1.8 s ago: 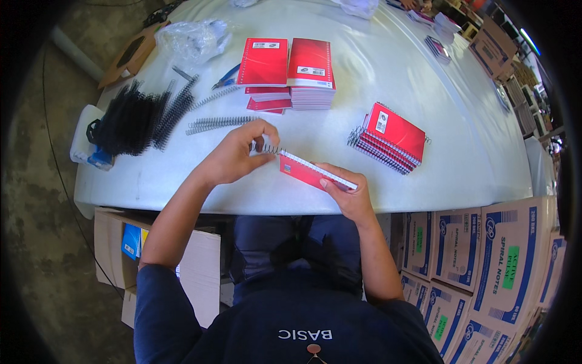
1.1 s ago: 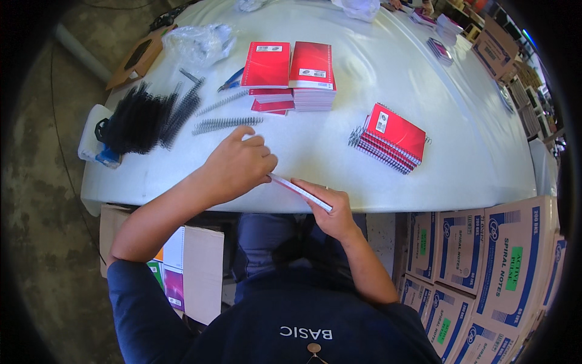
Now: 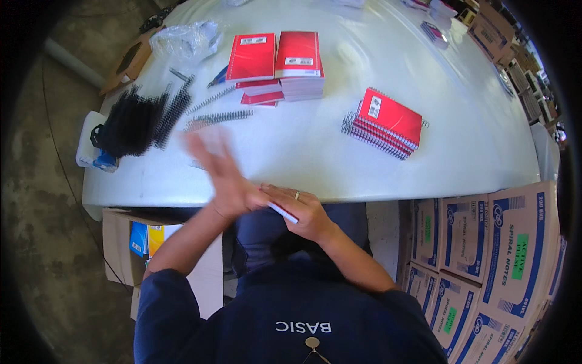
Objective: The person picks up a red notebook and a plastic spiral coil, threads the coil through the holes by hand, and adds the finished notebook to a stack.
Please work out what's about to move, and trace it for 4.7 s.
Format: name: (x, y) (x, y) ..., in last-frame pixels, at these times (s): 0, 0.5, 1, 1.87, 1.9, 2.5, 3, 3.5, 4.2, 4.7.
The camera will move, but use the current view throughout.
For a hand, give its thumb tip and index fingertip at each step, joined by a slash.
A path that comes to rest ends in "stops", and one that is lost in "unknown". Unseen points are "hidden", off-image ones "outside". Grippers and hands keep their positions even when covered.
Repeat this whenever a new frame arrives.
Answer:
red notebook: (281, 210) (283, 200) (295, 183) (352, 135) (359, 125) (390, 115) stops
red notebook: (252, 56) (252, 56) (252, 56) (252, 56) (252, 56) (252, 56) (259, 101) (302, 165) (309, 153) (308, 155)
black spiral coil: (223, 175) (246, 176) (257, 169) (369, 117) (375, 109) (398, 102) stops
left hand: (279, 241)/(271, 183) (285, 228)/(276, 185) (294, 190)/(302, 177) (321, 134)/(309, 105) (328, 126)/(316, 105) (367, 107)/(360, 103) (252, 133)/(258, 113) (285, 167)/(284, 143) (253, 123)/(253, 126) (266, 140)/(258, 137)
right hand: (281, 203)/(266, 189) (279, 200)/(270, 178) (281, 186)/(281, 174) (363, 155)/(368, 131) (386, 148)/(387, 124) (410, 128)/(414, 131) (299, 177)/(314, 144) (314, 175)/(310, 162) (318, 162)/(315, 145) (318, 162)/(313, 148)

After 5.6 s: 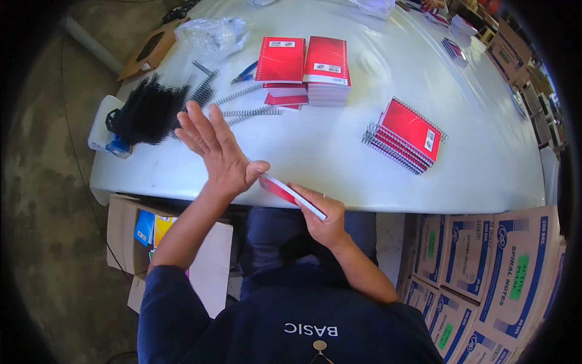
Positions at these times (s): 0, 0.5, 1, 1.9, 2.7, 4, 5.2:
red notebook: (291, 196) (309, 205) (308, 201) (281, 177) (306, 187) (406, 126) (411, 125)
red notebook: (326, 60) (326, 60) (326, 60) (326, 60) (326, 60) (326, 60) (321, 167)
black spiral coil: (241, 162) (249, 175) (263, 159) (277, 167) (277, 169) (414, 113) (418, 111)
left hand: (289, 208)/(264, 151) (281, 228)/(268, 173) (297, 244)/(288, 186) (314, 242)/(316, 193) (314, 194)/(321, 184) (375, 110)/(372, 109) (256, 125)/(252, 113)
right hand: (300, 198)/(297, 184) (306, 195)/(300, 183) (305, 207)/(298, 187) (296, 199)/(303, 160) (298, 189)/(308, 155) (425, 148)/(434, 139) (325, 178)/(325, 156)

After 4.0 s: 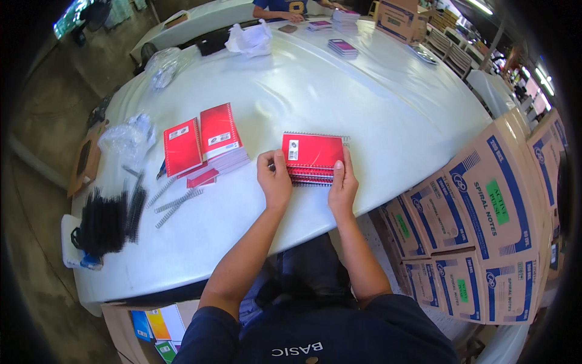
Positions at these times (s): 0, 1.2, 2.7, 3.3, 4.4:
red notebook: (218, 129) (255, 221) (260, 223) (257, 224) (248, 255)
black spiral coil: hidden (167, 214) (194, 235) (196, 227) (188, 252)
left hand: (280, 152)/(278, 151) (191, 206)/(185, 197) (216, 210)/(216, 227) (220, 224)/(218, 215) (251, 272)/(204, 231)
right hand: (338, 162)/(346, 147) (262, 229)/(254, 211) (267, 226)/(259, 215) (263, 228)/(254, 217) (248, 255)/(237, 246)

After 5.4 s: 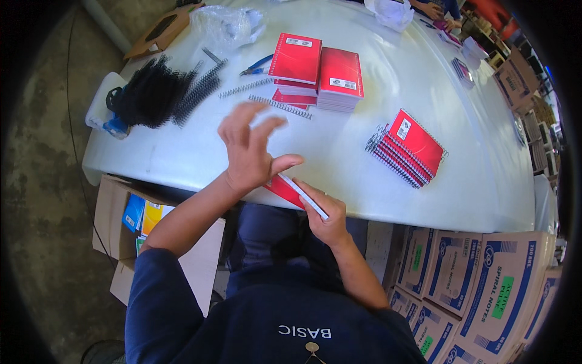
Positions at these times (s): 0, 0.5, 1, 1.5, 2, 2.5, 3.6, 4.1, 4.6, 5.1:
red notebook: (294, 194) (296, 195) (294, 211) (298, 195) (314, 189) (322, 186) (412, 141) stops
red notebook: (341, 72) (341, 72) (341, 72) (341, 72) (341, 72) (341, 72) (341, 72) (347, 74) (339, 172) (338, 170)
black spiral coil: (250, 164) (258, 158) (246, 170) (279, 179) (290, 170) (296, 167) (423, 130) stops
black spiral coil: (280, 106) (280, 106) (280, 106) (280, 106) (280, 106) (280, 106) (280, 106) (280, 106) (293, 121) (297, 148)
left hand: (301, 163)/(276, 120) (287, 252)/(289, 197) (298, 222)/(277, 153) (299, 230)/(307, 200) (317, 196)/(327, 186) (322, 187)/(331, 182) (387, 123)/(379, 126) (333, 109)/(345, 98) (288, 120)/(290, 108) (301, 142)/(293, 160)
right hand: (302, 198)/(299, 181) (302, 202)/(296, 183) (295, 205)/(292, 177) (294, 203)/(314, 159) (303, 190)/(325, 151) (302, 185)/(320, 152) (434, 165)/(437, 157) (385, 173)/(406, 157) (353, 177)/(352, 166) (346, 180)/(345, 165)

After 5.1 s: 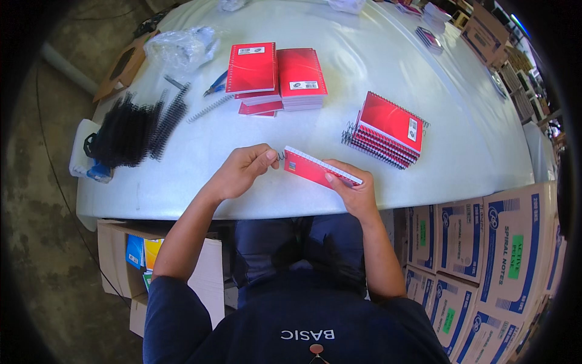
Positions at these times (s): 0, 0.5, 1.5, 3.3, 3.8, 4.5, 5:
red notebook: (318, 169) (317, 170) (281, 211) (301, 197) (300, 194) (400, 120) (393, 125)
black spiral coil: (271, 157) (268, 149) (228, 189) (273, 185) (273, 181) (408, 105) (405, 111)
left hand: (274, 151)/(271, 170) (282, 163)/(283, 152) (272, 242)/(233, 185) (314, 208)/(319, 193) (309, 201)/(315, 191) (381, 142)/(384, 112) (355, 101)/(355, 103)
right hand: (328, 178)/(324, 162) (327, 180)/(323, 166) (290, 212)/(277, 198) (293, 199)/(318, 152) (295, 198)/(315, 152) (409, 152)/(425, 127) (408, 134)/(428, 133)

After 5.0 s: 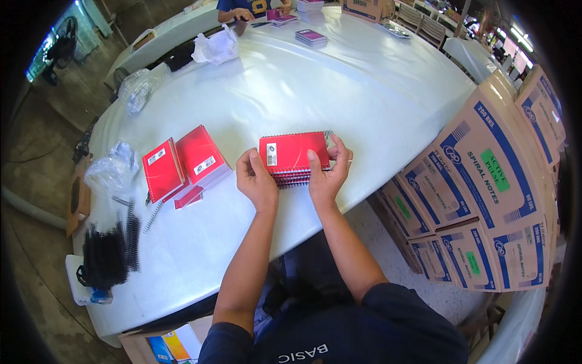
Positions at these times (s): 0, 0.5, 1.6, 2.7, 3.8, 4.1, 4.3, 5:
red notebook: (200, 154) (200, 154) (249, 237) (251, 218) (251, 227) (250, 247) (245, 263) (249, 276)
black spiral coil: (153, 217) (153, 217) (153, 217) (197, 235) (196, 244) (191, 254) (182, 268) (182, 280)
left hand: (251, 153)/(256, 152) (264, 159)/(260, 150) (225, 251)/(211, 227) (200, 228)/(207, 237) (212, 246)/(206, 229) (252, 277)/(216, 242) (224, 273)/(168, 249) (269, 308)/(233, 271)
right hand: (311, 150)/(330, 137) (326, 146)/(326, 134) (255, 250)/(244, 239) (251, 225)/(243, 214) (252, 233)/(243, 223) (250, 252)/(238, 242) (248, 267)/(230, 261) (245, 274)/(227, 273)

